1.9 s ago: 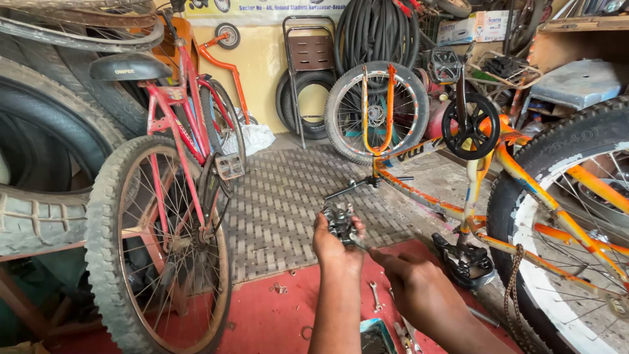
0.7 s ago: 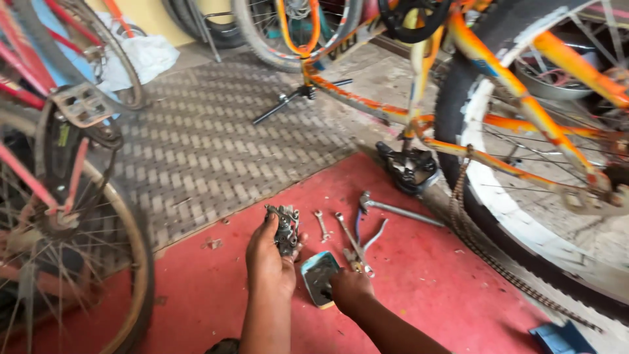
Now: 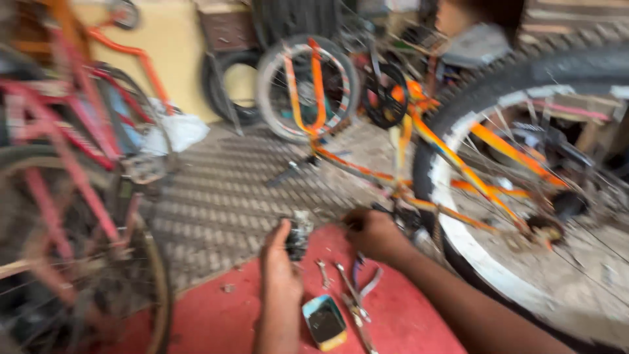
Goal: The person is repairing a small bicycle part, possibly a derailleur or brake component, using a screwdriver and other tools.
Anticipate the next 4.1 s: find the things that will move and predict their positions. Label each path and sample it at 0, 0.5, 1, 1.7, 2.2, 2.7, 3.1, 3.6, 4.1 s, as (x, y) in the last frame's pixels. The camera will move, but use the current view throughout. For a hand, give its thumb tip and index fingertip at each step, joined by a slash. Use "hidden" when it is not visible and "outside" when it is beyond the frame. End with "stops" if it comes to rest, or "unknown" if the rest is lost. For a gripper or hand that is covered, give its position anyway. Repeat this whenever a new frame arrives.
black metal brake caliper: (297, 237) (299, 236) (297, 220) (293, 224) (296, 224) (292, 221) (286, 217) (286, 221) (285, 222)
greasy toothbrush: (324, 276) (314, 215) (306, 210) (302, 210) (302, 205) (306, 206) (317, 202) (298, 217) (301, 222)
left hand: (283, 223)/(286, 224) (284, 214)/(289, 212) (281, 205)/(279, 204) (279, 204)/(278, 200) (281, 204)/(283, 197) (268, 202)/(280, 197) (259, 196)/(275, 197) (263, 200)/(273, 199) (257, 207)/(268, 205)
right hand: (349, 233)/(348, 222) (331, 238)/(319, 210) (321, 231)/(307, 213) (316, 233)/(304, 211) (320, 221)/(307, 196) (321, 229)/(310, 200) (328, 230)/(324, 202) (321, 246)/(304, 218) (319, 252)/(304, 232)

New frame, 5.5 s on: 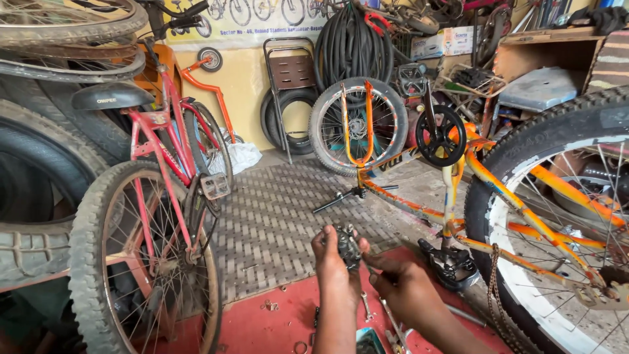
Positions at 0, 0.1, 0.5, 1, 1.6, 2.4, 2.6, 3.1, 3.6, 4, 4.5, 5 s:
black metal brake caliper: (348, 248) (355, 247) (350, 243) (351, 246) (340, 246) (351, 249) (350, 246) (349, 245) (353, 249) (352, 257) (353, 280) (359, 292)
greasy toothbrush: (368, 265) (374, 259) (379, 233) (386, 205) (383, 230) (367, 218) (363, 216) (363, 214) (371, 218) (376, 281) (377, 351) (376, 343)
left hand: (326, 228)/(331, 228) (333, 228)/(336, 230) (327, 223)/(337, 222) (335, 222)/(345, 222) (321, 224)/(335, 222) (333, 224)/(346, 220) (331, 223)/(344, 221) (330, 222)/(340, 218) (337, 225)/(347, 221) (345, 243)/(348, 241) (336, 259)/(348, 263) (347, 276)/(354, 281)
right hand: (374, 281)/(365, 261) (373, 267)/(370, 250) (397, 261)/(387, 234) (409, 225)/(402, 206) (397, 231)/(395, 226) (387, 223)/(386, 217) (379, 226)/(378, 221) (379, 219)/(379, 215) (386, 226)/(386, 224) (389, 292)/(382, 281) (387, 351)/(383, 352) (382, 348)/(379, 349)

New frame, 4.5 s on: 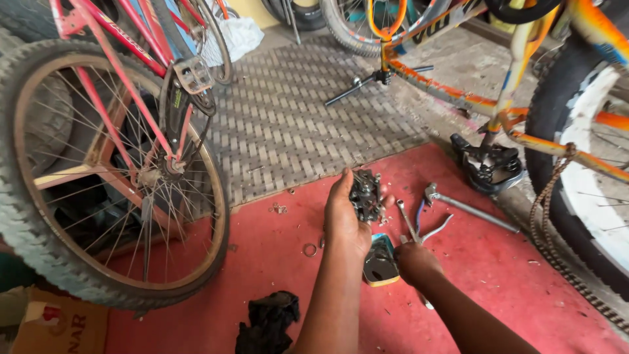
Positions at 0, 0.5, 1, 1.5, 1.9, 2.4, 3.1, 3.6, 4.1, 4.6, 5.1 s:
black metal brake caliper: (367, 196) (374, 207) (367, 200) (352, 106) (329, 58) (315, 53) (315, 44) (312, 32) (340, 38) (330, 47) (323, 50)
greasy toothbrush: (390, 258) (389, 249) (396, 235) (423, 96) outside (347, 31) (330, 5) (339, 2) outside (369, 40) (368, 41)
left hand: (345, 170)/(361, 174) (359, 188)/(369, 194) (341, 186)/(368, 180) (333, 75)/(345, 58) outside/(322, 0) outside/(293, 4) (276, 2)/(293, 2) outside (306, 12)/(327, 16) (305, 11)/outside (294, 23)/outside
right hand: (401, 259)/(396, 259) (396, 255)/(393, 255) (405, 245)/(406, 240) (433, 119)/(428, 112) (422, 33)/(410, 6) (363, 66)/(341, 20) (352, 47)/outside (380, 36)/outside (380, 42)/outside (399, 62)/(363, 28) (399, 68)/(369, 33)

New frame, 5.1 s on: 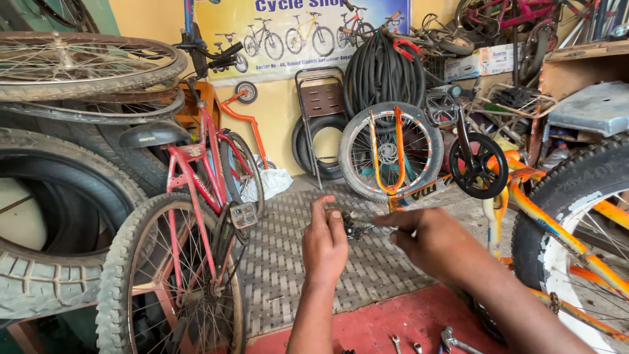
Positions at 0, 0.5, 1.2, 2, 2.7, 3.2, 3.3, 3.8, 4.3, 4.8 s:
black metal brake caliper: (349, 225) (350, 228) (349, 228) (343, 228) (329, 233) (328, 233) (331, 233) (323, 232) (319, 232) (328, 221)
greasy toothbrush: (374, 224) (366, 222) (375, 222) (364, 217) (357, 224) (347, 223) (344, 227) (344, 230) (355, 216) (345, 203)
left hand: (334, 212)/(331, 197) (338, 210)/(339, 199) (346, 204)/(347, 207) (322, 204)/(342, 201) (300, 204)/(334, 214) (300, 205)/(334, 217) (304, 203)/(340, 214) (292, 205)/(327, 213) (288, 208)/(322, 213) (300, 198)/(330, 205)
right hand: (391, 240)/(374, 220) (383, 236)/(365, 219) (391, 235)/(377, 217) (382, 233)/(370, 210) (371, 237)/(359, 223) (358, 234)/(345, 219) (354, 237)/(341, 222) (358, 238)/(345, 225) (368, 230)/(357, 215) (363, 217)/(354, 200)

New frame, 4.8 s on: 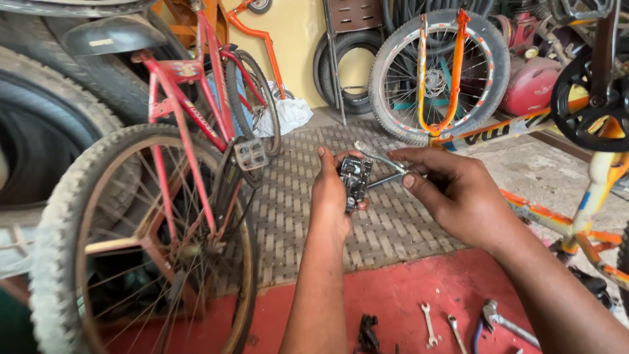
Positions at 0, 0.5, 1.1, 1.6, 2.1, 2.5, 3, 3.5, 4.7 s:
black metal brake caliper: (354, 180) (372, 163) (380, 180) (378, 178) (368, 182) (369, 181) (369, 182) (351, 173) (354, 169)
greasy toothbrush: (382, 159) (409, 117) (397, 148) (381, 167) (401, 162) (392, 161) (387, 174) (377, 170) (409, 304)
left hand: (319, 147)/(359, 159) (338, 127)/(379, 141) (363, 153)/(388, 154) (351, 150)/(380, 154) (334, 153)/(373, 159) (336, 148)/(376, 158) (337, 150)/(374, 159) (316, 158)/(347, 152) (324, 151)/(345, 147)
right hand: (408, 181)/(396, 156) (422, 158)/(413, 135) (417, 174)/(409, 164) (406, 186)/(404, 181) (420, 178)/(418, 172) (412, 174)/(409, 168) (404, 185)/(402, 178) (395, 183)/(393, 175) (421, 309)/(419, 304)

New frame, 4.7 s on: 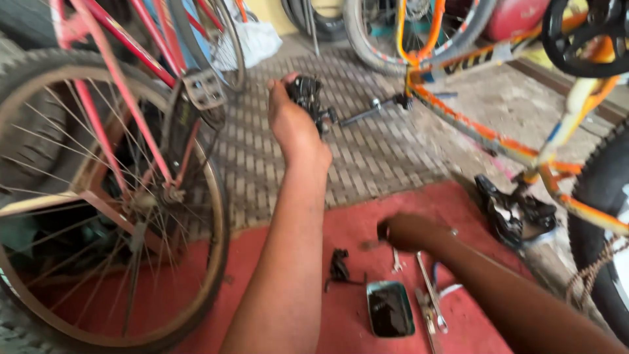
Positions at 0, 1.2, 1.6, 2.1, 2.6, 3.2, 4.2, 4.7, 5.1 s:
black metal brake caliper: (310, 102) (355, 151) (364, 156) (367, 155) (400, 127) (362, 192) (374, 230) (373, 240) (387, 230)
greasy toothbrush: (374, 243) (382, 268) (385, 262) (387, 268) stops
black rag: hidden hidden hidden hidden hidden hidden outside (285, 334) (287, 307)
left hand: (272, 81)/(298, 75) (333, 121)/(347, 133) (351, 116)/(361, 133) (351, 132)/(355, 121) (364, 114)/(368, 108) (360, 168)/(355, 168) (355, 211)/(340, 208) (291, 321)/(276, 310) unknown
right hand: (385, 245)/(384, 240) (398, 274)/(394, 267) (401, 268)/(390, 260) (402, 140)/(386, 135) (400, 136)/(404, 99) (375, 201)/(370, 194) (372, 241)/(374, 221) (370, 256)/(374, 233) (382, 240)/(394, 225)

